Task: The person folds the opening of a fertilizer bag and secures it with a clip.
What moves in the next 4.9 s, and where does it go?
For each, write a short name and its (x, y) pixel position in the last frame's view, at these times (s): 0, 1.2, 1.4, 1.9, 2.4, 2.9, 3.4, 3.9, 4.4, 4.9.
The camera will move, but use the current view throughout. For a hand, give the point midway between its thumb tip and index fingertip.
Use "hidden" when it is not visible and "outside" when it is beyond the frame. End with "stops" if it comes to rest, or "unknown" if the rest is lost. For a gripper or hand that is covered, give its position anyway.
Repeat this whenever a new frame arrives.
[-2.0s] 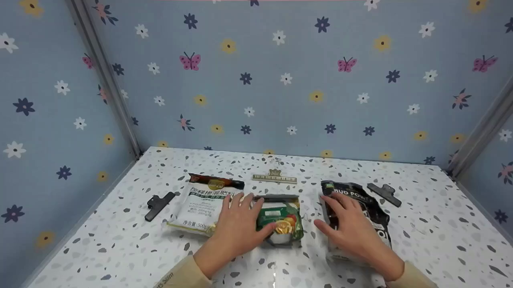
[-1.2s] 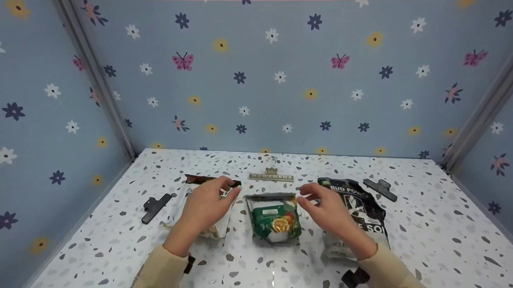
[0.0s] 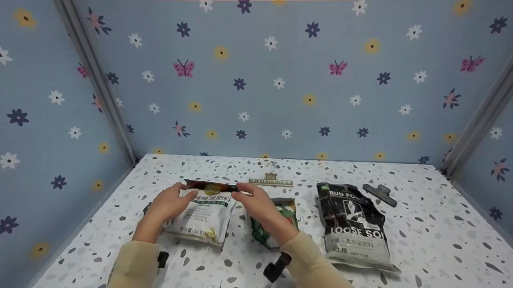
left hand: (187, 186) (185, 189) (185, 187) (181, 184) (177, 181) (176, 176) (177, 172) (173, 167) (174, 169) (169, 167)
right hand: (228, 185) (217, 197) (220, 197) (222, 196) (227, 193) (224, 191) stops

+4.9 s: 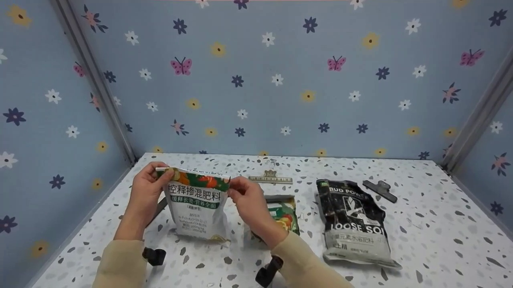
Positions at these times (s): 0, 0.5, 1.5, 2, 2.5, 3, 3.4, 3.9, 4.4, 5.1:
left hand: (167, 165) (168, 171) (167, 171) (168, 173) (164, 174) (164, 174) (165, 176) (164, 177) (163, 177) (160, 174)
right hand: (221, 186) (219, 186) (189, 172) (180, 175) (181, 176) (194, 180) (201, 183) (206, 181) stops

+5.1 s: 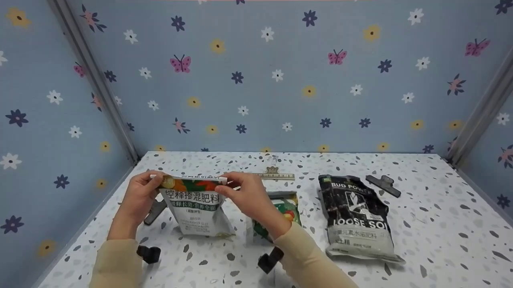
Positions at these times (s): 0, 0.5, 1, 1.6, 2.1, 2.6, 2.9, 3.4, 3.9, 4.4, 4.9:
black bag clip: (155, 210) (155, 210) (155, 210) (151, 208) (148, 201) (152, 179) (150, 168) (169, 162) (184, 172) (188, 176) (189, 181)
left hand: (162, 173) (150, 162) (155, 191) (150, 198) (150, 184) (150, 169) (149, 158) (169, 157) (182, 167) (187, 173) (189, 176)

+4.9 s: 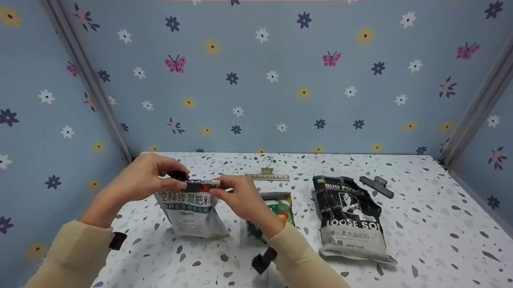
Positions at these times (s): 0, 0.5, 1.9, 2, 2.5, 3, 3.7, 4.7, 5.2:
black bag clip: (180, 182) (179, 182) (184, 173) (184, 173) (189, 168) (192, 166) (191, 170) (196, 182) (195, 182)
left hand: (182, 177) (178, 175) (162, 176) (162, 176) (165, 175) (165, 177) (160, 184) (163, 190) (191, 181)
right hand: (202, 187) (202, 186) (207, 184) (207, 186) (207, 199) (206, 200) (200, 203) (200, 205) (224, 184)

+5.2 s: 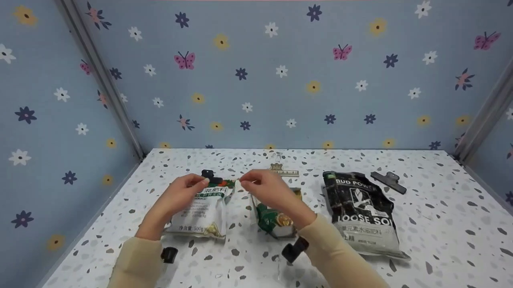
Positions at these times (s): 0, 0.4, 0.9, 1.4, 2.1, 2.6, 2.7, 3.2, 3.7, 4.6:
green and white fertilizer pouch: (277, 215) (277, 215) (277, 215) (277, 215) (280, 209) (281, 205) (281, 205) (280, 205) (280, 204) (279, 194)
left hand: (202, 176) (244, 172) (255, 169) (250, 174) (249, 172) (254, 172) (254, 171) (254, 169) (253, 167) (251, 164)
right hand: (234, 179) (278, 172) (295, 170) (295, 180) (296, 179) (298, 173) (298, 172) (298, 175) (300, 173) (301, 167)

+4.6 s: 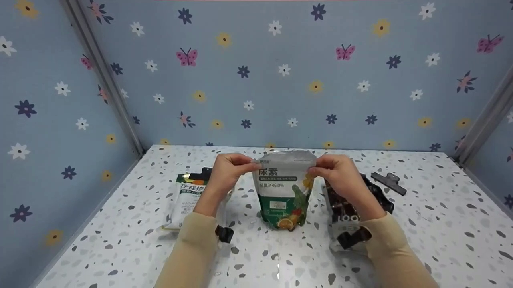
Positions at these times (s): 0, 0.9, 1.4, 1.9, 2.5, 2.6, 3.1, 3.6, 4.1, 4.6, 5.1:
left hand: (252, 162) (253, 170) (251, 162) (263, 167) (263, 167) (263, 168) (262, 169) stops
right hand: (303, 167) (304, 170) (298, 170) (296, 171) (267, 172) (265, 174) (276, 175) (292, 177) (301, 178) (301, 177) (293, 162)

